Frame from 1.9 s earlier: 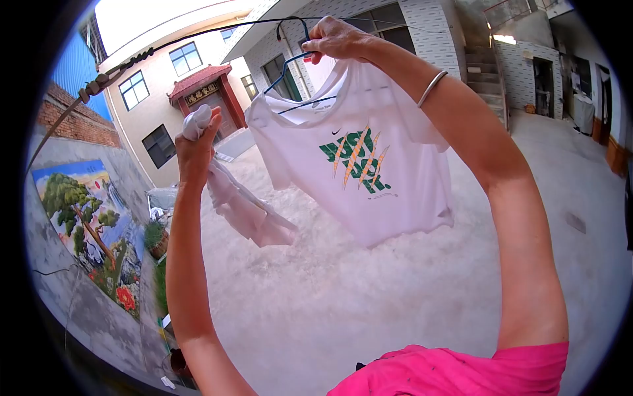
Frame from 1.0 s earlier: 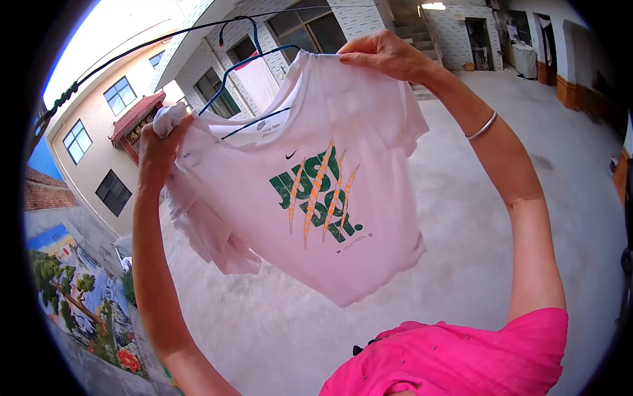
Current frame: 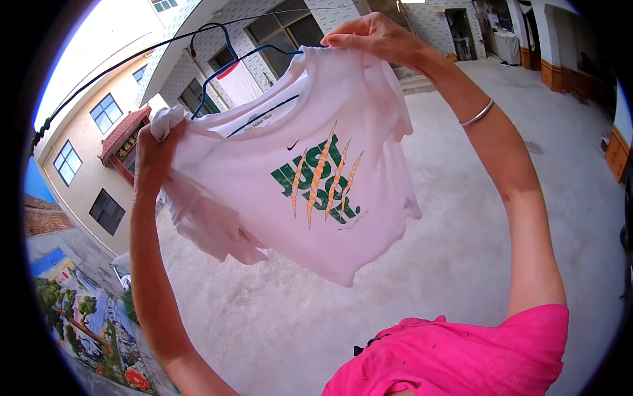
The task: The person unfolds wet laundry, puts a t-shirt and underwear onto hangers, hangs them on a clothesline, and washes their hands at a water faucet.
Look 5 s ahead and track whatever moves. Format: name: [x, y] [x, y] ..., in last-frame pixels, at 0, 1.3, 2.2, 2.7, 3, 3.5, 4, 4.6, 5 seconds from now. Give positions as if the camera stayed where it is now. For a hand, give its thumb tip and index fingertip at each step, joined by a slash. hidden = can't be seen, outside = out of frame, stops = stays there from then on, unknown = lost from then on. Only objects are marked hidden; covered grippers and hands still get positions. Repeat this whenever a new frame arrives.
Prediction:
white Nike t-shirt: [313, 173] [322, 177] [308, 176] [315, 165] [318, 166] [316, 167] [314, 160] [312, 168] [316, 178]
blue clothes hanger: [237, 61] [251, 56] [287, 107] [238, 84] [253, 79] [252, 78] [255, 119] hidden hidden
white underwear: [206, 218] [209, 227] [206, 214] [217, 206] [230, 192] [234, 198] [232, 198] [262, 234] [305, 258]
left hand: [183, 119]/[179, 123] [187, 154]/[183, 156] [181, 124]/[175, 130] [203, 137]/[197, 134] [218, 121]/[209, 119] [220, 122]/[209, 123] [217, 125]/[207, 128] [234, 202]/[232, 197] [292, 233]/[287, 237]
right hand: [333, 46]/[329, 47] [193, 113]/[201, 101] [203, 88]/[213, 85] [253, 65]/[259, 66] [282, 73]/[285, 75] [376, 111]/[379, 109] [385, 76]/[380, 78] [398, 124]/[393, 119] [380, 193]/[376, 193]

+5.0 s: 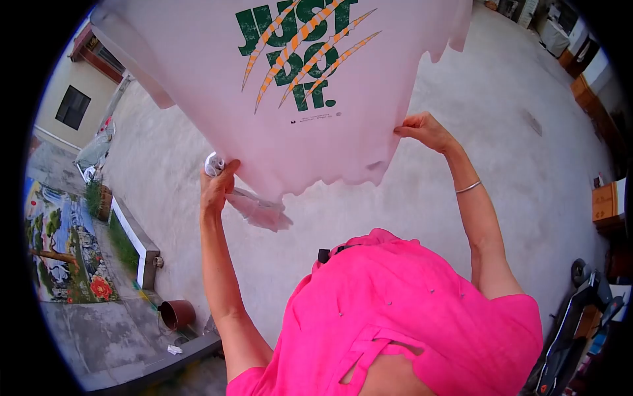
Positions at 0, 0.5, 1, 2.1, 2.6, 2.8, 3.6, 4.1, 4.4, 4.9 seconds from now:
white Nike t-shirt: [297, 74] [295, 76] [292, 83] [278, 39] stops
white underwear: [252, 206] [239, 195] [282, 199] [254, 192] [268, 225] [285, 215] [366, 232] [321, 235] [350, 222] [298, 238]
left hand: [237, 162]/[228, 167] [233, 159]/[227, 162] [265, 171]/[261, 170] [214, 199]/[225, 200] [268, 268]/[260, 271] [278, 280]/[274, 285] [347, 253]/[353, 257] [347, 211]/[347, 215] [348, 237]/[353, 237] [327, 246]/[325, 256]
right hand: [399, 128]/[392, 123] [409, 108]/[402, 114] [380, 155]/[377, 153] [263, 174]/[262, 182] [229, 162]/[228, 166] [228, 161]/[229, 167] [337, 186]/[339, 185] [340, 225]/[342, 228] [321, 228]/[318, 235] [271, 212]/[273, 227]

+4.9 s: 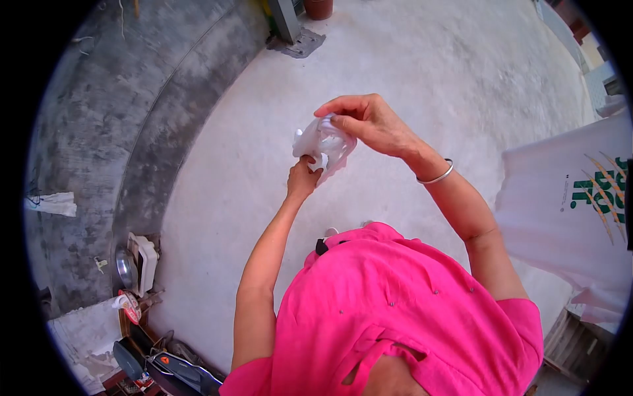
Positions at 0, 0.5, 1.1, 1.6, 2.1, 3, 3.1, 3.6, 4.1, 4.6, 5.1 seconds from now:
white underwear: [324, 144] [348, 118] [338, 60] [367, 4] hidden hidden hidden hidden hidden hidden hidden
left hand: [321, 171]/[312, 166] [260, 131]/[276, 113] [268, 69]/[232, 25] outside unknown
right hand: [339, 120]/[322, 119] [404, 58]/[389, 59] [414, 26]/[392, 21] outside unknown

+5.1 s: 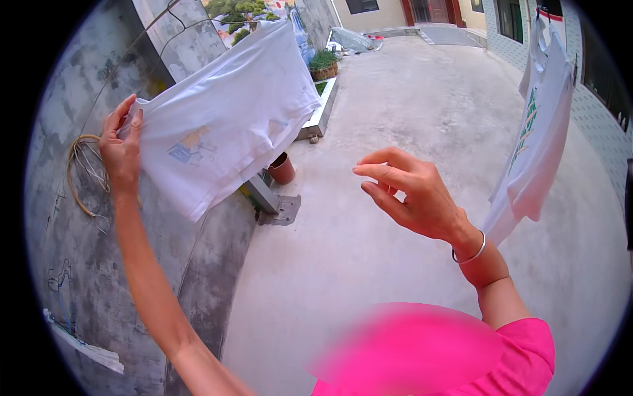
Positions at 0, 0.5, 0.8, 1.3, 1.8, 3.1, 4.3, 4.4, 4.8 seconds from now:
white Nike t-shirt: [536, 134] [536, 134] [541, 132] [523, 115] hidden hidden hidden hidden hidden
blue clothes hanger: [544, 28] [544, 28] [534, 13] outside hidden hidden hidden hidden hidden
white underwear: [229, 124] [241, 84] [241, 84] [241, 84] [241, 84] hidden hidden hidden hidden
thin wire hanger: [190, 35] [197, 9] [197, 9] [197, 9] hidden hidden hidden hidden hidden
left hand: [138, 110]/[134, 95] [131, 109]/[133, 90] [160, 91]/[167, 72] [217, 108]/[227, 96] unknown
right hand: [367, 187]/[364, 174] [550, 50]/[561, 31] unknown

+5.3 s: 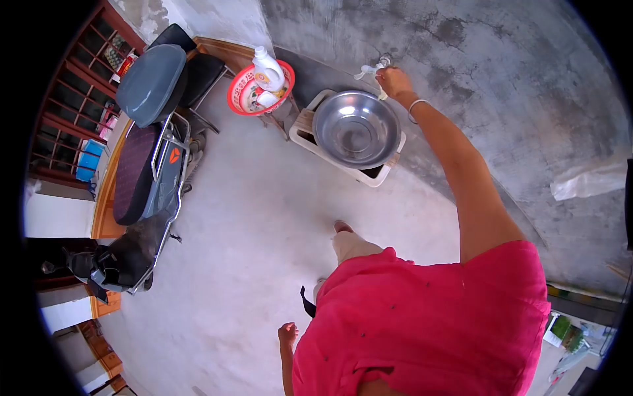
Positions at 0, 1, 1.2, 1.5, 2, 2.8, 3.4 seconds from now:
left hand: [294, 324]/[294, 322] [313, 313]/[313, 310] [312, 311]/[312, 308] [308, 311]/[309, 309] [299, 316]/[300, 313] [296, 371]/[297, 370] [238, 384]/[240, 382]
right hand: [377, 79]/[379, 76] [355, 76]/[357, 68] [355, 76]/[358, 68] [355, 73]/[359, 66] [331, 65]/[336, 59] [283, 258]/[288, 252] [185, 286]/[188, 285]

